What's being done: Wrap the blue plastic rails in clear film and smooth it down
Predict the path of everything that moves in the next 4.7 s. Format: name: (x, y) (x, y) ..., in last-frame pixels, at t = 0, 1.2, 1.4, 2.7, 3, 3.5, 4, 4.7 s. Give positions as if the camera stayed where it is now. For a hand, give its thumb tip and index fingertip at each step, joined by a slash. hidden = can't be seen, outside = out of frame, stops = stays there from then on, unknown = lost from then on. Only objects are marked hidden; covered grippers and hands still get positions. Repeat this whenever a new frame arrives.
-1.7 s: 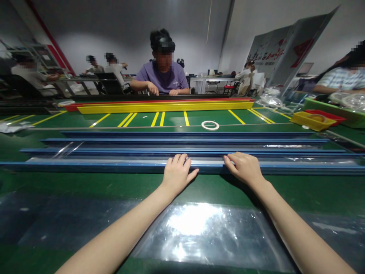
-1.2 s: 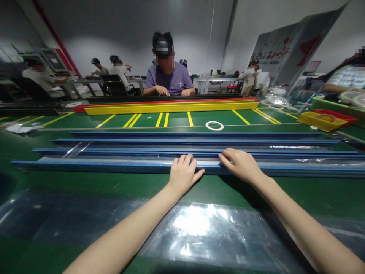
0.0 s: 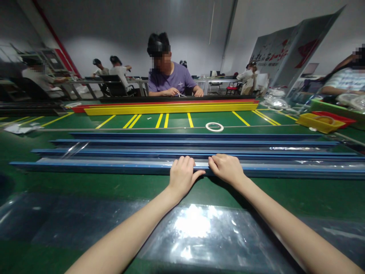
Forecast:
long blue plastic rail with clear film: (202, 166) (202, 165) (204, 167) (225, 166) stops
right hand: (210, 158)/(213, 165) (210, 157)/(213, 163) (212, 156)/(216, 164) (240, 157)/(244, 167) stops

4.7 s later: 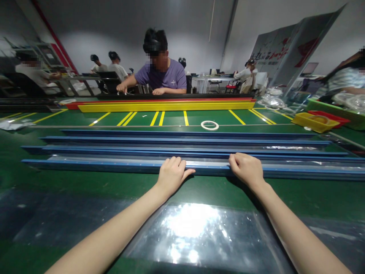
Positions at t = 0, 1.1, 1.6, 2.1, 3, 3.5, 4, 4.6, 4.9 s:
long blue plastic rail with clear film: (216, 165) (215, 165) (216, 165) (216, 165) (216, 165) (216, 165) (221, 166) (221, 166) (242, 166)
right hand: (230, 156)/(234, 166) (231, 156)/(234, 166) (230, 156)/(234, 166) (230, 156)/(234, 166) (231, 156)/(233, 166) (229, 157)/(233, 166) (197, 155)/(202, 163) (198, 154)/(202, 162) (223, 154)/(227, 164)

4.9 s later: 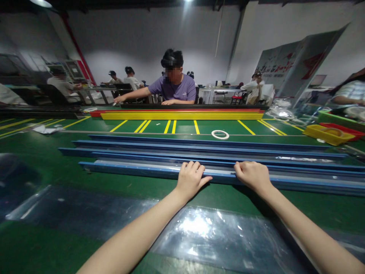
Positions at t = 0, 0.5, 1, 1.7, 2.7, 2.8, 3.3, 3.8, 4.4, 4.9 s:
long blue plastic rail with clear film: (258, 175) (268, 177) (269, 178) (273, 182) (266, 183) (264, 182) (262, 182) stops
left hand: (212, 178)/(203, 172) (214, 179)/(201, 174) (214, 179)/(201, 175) (214, 182)/(202, 177) (179, 180)/(172, 175) (180, 180)/(172, 176) (180, 181)/(171, 179) (180, 182)/(172, 178) (180, 182)/(174, 171) (179, 182)/(174, 172)
right hand: (237, 163)/(240, 172) (246, 164)/(249, 175) (245, 165)/(248, 176) (247, 169)/(250, 180) (208, 168)/(213, 176) (209, 168)/(213, 176) (210, 170)/(215, 179) stops

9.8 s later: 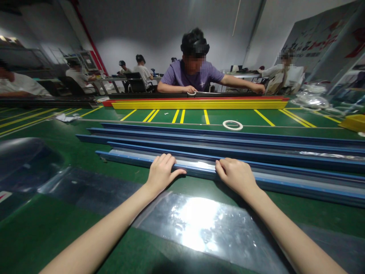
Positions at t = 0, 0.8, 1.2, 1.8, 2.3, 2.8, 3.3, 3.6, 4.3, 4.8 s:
long blue plastic rail with clear film: (281, 180) (281, 181) (283, 183) (302, 187) (306, 193) (314, 200) (306, 196) (299, 192) (273, 187) (262, 186)
left hand: (186, 171)/(175, 167) (187, 171)/(174, 168) (186, 171)/(175, 167) (186, 171)/(177, 166) (186, 172)/(177, 170) (187, 177)/(184, 172) (172, 176)/(170, 172) (155, 172)/(154, 167) (154, 172)/(151, 168) (135, 152)/(135, 158)
right hand: (217, 162)/(221, 171) (214, 165)/(220, 172) (209, 165)/(217, 172) (196, 172)/(200, 172) (196, 174)/(201, 174) (217, 181)/(225, 184) (222, 184)/(228, 186) (209, 184)/(214, 183) (193, 178)/(199, 179) (167, 178)/(174, 177)

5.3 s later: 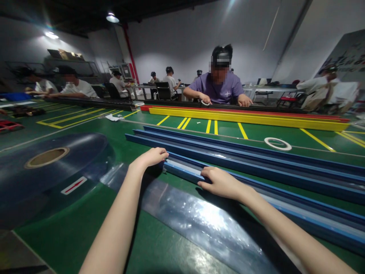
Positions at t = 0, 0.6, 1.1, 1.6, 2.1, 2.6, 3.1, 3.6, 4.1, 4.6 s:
long blue plastic rail with clear film: (348, 228) (338, 224) outside outside outside outside (353, 227) (297, 207) (274, 183) (263, 173)
left hand: (168, 155)/(166, 160) (162, 155)/(164, 160) (179, 151)/(177, 157) (281, 203)/(272, 187) (321, 213)/(290, 198) (248, 182)/(240, 177) (226, 173)/(222, 168) (249, 182)/(247, 174) (227, 165)/(227, 157) (225, 159)/(223, 153)
right hand: (197, 183)/(202, 183) (177, 177)/(179, 172) (219, 186)/(214, 183) (339, 235)/(324, 207) outside/(358, 218) outside/(358, 213) (331, 206)/(330, 210) (288, 192)/(285, 192) (277, 180)/(270, 166) (268, 170)/(266, 162)

